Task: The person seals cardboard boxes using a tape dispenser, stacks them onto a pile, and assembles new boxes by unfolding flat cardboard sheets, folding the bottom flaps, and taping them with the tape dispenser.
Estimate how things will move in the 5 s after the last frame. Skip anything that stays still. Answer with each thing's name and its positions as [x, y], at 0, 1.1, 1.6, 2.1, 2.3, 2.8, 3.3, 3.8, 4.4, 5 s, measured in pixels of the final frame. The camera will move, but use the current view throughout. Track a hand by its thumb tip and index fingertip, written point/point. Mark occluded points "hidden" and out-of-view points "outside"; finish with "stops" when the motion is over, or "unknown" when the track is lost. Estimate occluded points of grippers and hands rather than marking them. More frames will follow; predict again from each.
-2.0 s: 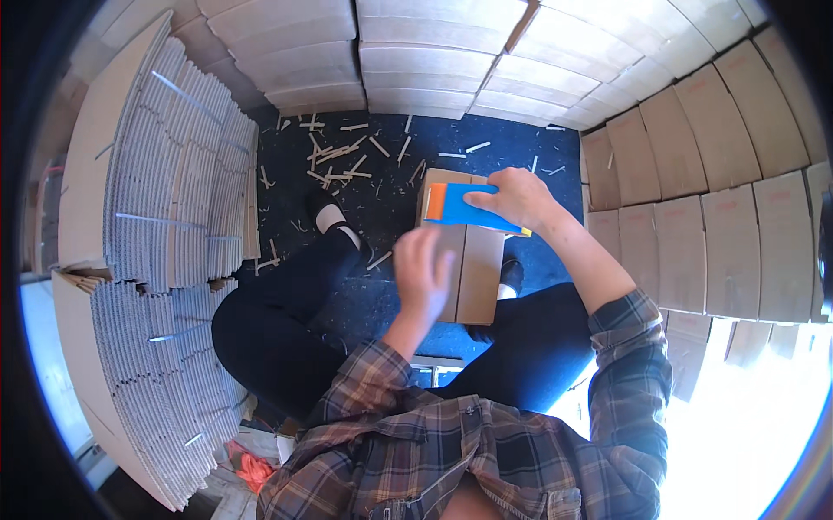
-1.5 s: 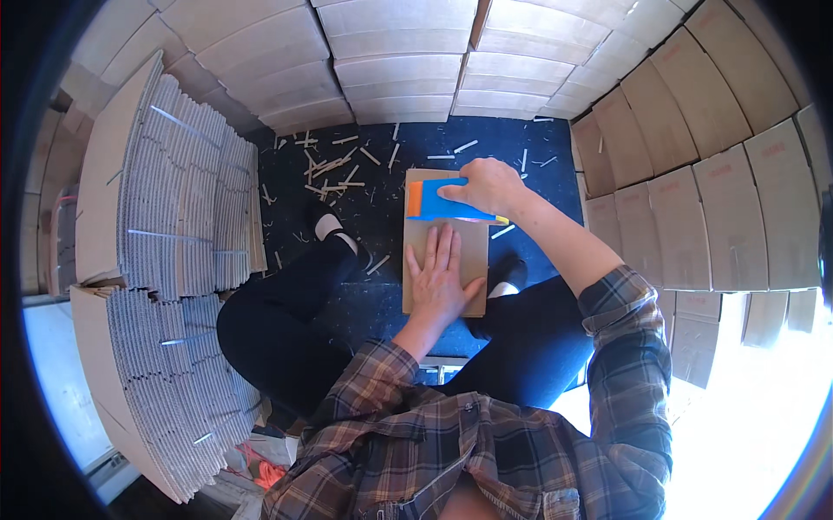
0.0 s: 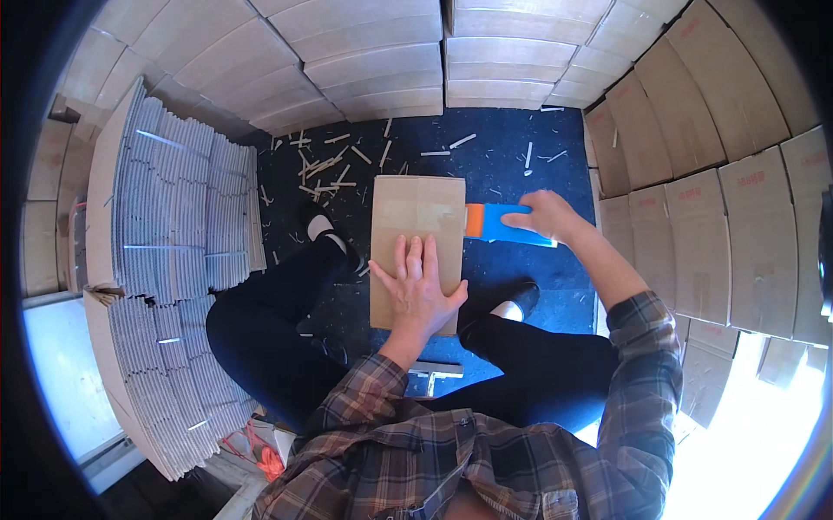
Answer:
brown cardboard box: [418, 250] [415, 250] [415, 250] [415, 250] [415, 250] [415, 250] [436, 246] [425, 251] [415, 257] [417, 258]
blue and orange tape dispenser: [508, 224] [527, 239] [468, 308] [441, 302] [442, 306] [446, 301] [449, 295] [453, 296] [449, 293] [494, 304]
left hand: [459, 284]/[428, 237] [450, 269]/[423, 233] [397, 283]/[432, 274] [394, 271]/[405, 270] [362, 265]/[371, 267] [357, 266]/[364, 265] [394, 264]/[400, 261] [376, 271]/[398, 260] [429, 314]/[383, 257] [425, 314]/[380, 249]
right hand: [508, 221]/[526, 217] [537, 239]/[560, 240] [477, 316]/[501, 307] [447, 310]/[473, 302] [444, 309]/[471, 299] [444, 299]/[474, 292] [447, 291]/[475, 282] [449, 292]/[479, 284] [443, 289]/[474, 277] [502, 309]/[524, 296]

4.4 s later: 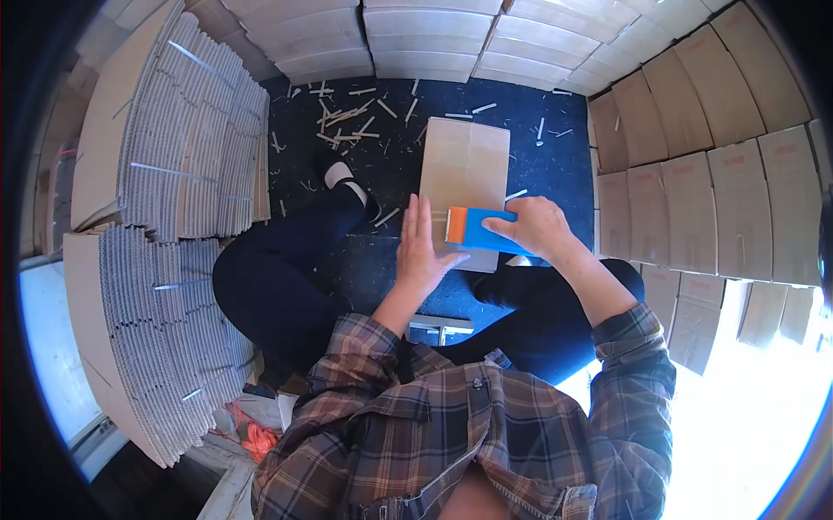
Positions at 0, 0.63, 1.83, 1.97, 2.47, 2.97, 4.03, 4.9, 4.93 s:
brown cardboard box: [465, 192] [466, 194] [466, 192] [464, 193] [458, 193] [460, 201] [444, 185] stops
blue and orange tape dispenser: [489, 230] [533, 240] [528, 235] [538, 238] [529, 236] [484, 145] [516, 209] [471, 197] [469, 196]
left hand: [459, 256]/[424, 196] [458, 255]/[418, 189] [454, 251]/[407, 188] [453, 247]/[408, 191] [437, 219]/[427, 206] [451, 217]/[432, 207] [447, 176]/[469, 185] [359, 147]/[360, 153] [359, 147]/[360, 153]
right hand: [489, 224]/[510, 218] [544, 242]/[556, 237] [502, 218]/[510, 215] [501, 219]/[506, 220] [496, 212]/[505, 217] [475, 156]/[492, 154] [530, 205]/[537, 210] [479, 196]/[500, 202] [477, 195]/[498, 200]

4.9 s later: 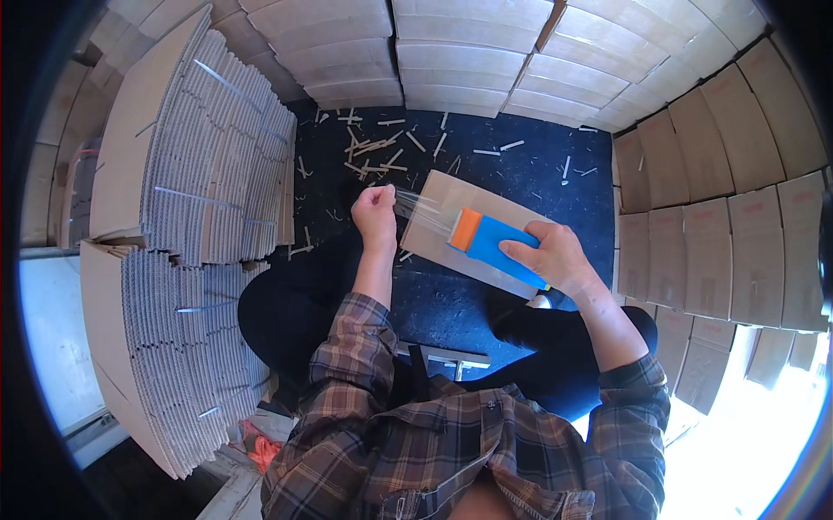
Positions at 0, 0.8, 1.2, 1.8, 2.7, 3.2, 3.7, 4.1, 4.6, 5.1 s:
brown cardboard box: [474, 231] [474, 231] [469, 234] [474, 233] [488, 238] [491, 238] [495, 240] [496, 239] [509, 236] [516, 240]
blue and orange tape dispenser: [498, 246] [481, 236] [482, 236] [488, 236] [481, 233] [580, 282] stops
left hand: [390, 186]/[390, 191] [403, 196]/[403, 200] [424, 200]/[426, 206] [401, 197]/[418, 196] [424, 194]/[422, 178] [412, 192]/[416, 180] [410, 191]/[415, 182] [411, 193]/[403, 177] [523, 286]/[513, 225] [529, 286]/[537, 240]
right hand: [506, 247]/[526, 250] [477, 232]/[504, 234] [480, 230]/[509, 232] [484, 228]/[512, 231] [472, 225]/[500, 227] [590, 281]/[602, 280] [587, 280]/[597, 280] [581, 277]/[591, 274] [579, 276]/[590, 269] [584, 283]/[592, 278]

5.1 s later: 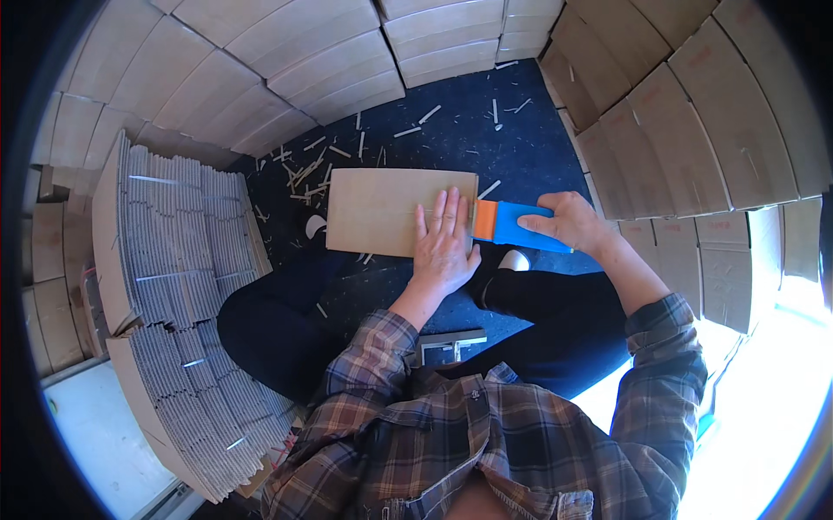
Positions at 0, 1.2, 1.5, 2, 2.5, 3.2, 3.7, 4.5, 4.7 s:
blue and orange tape dispenser: [521, 225] [541, 230] [514, 221] [529, 181] [531, 198] stops
left hand: [475, 248]/[461, 198] [469, 238]/[462, 194] [471, 243]/[463, 194] [482, 244]/[469, 192] [480, 222]/[458, 186] [339, 202]/[352, 213] [355, 164]/[355, 160] [355, 215]/[384, 205] [320, 181]/[337, 176]
right hand: [525, 224]/[543, 215] [542, 229]/[560, 219] [506, 217]/[525, 207] [513, 192]/[527, 193] [465, 201]/[492, 173] [466, 196]/[486, 172] [444, 225]/[459, 204] [418, 186]/[437, 171] [437, 211]/[465, 203]

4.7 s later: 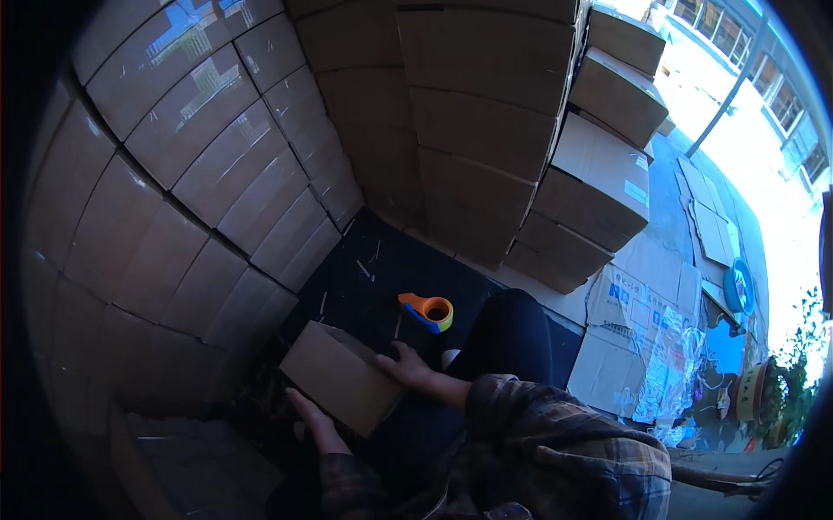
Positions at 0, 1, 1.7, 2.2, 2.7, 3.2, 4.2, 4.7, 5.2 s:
brown cardboard box: [344, 376] [553, 314] [645, 152] [634, 143] [610, 138] hidden hidden hidden hidden
folding cardboard box blank: hidden hidden hidden hidden hidden hidden hidden [133, 504] [300, 394]
left hand: [284, 391]/[295, 382] [479, 485]/[433, 463] [637, 291]/[640, 256] [422, 313]/[421, 294] [315, 380]/[311, 367] [268, 439]/[256, 432] unknown
right hand: [370, 364]/[389, 345] [667, 324]/[640, 295] [707, 174]/[705, 173] [637, 208]/[662, 194] [622, 202]/[641, 188] [627, 191]/[635, 184] [527, 267]/[526, 259] [402, 323]/[388, 302] [354, 436]/[321, 396]

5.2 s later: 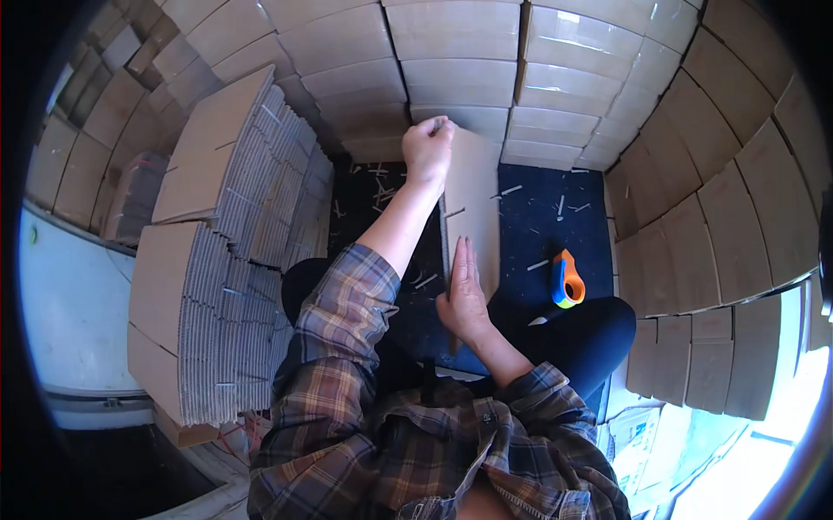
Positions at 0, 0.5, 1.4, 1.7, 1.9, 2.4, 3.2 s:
folding cardboard box blank: [471, 221] [467, 253] [480, 261] [491, 247] [476, 243] [477, 240] [475, 247]
left hand: [455, 121]/[450, 119] [466, 242]/[447, 221] [462, 248]/[454, 214] [445, 262]/[441, 225] [445, 261]/[440, 226] [487, 290]/[471, 296] [489, 271]/[471, 282]
right hand: [444, 290]/[467, 239] [458, 298]/[475, 265] [503, 296]/[507, 290] [523, 244]/[527, 250] [513, 238]/[517, 247] [516, 237]/[519, 247] [487, 211]/[469, 190]

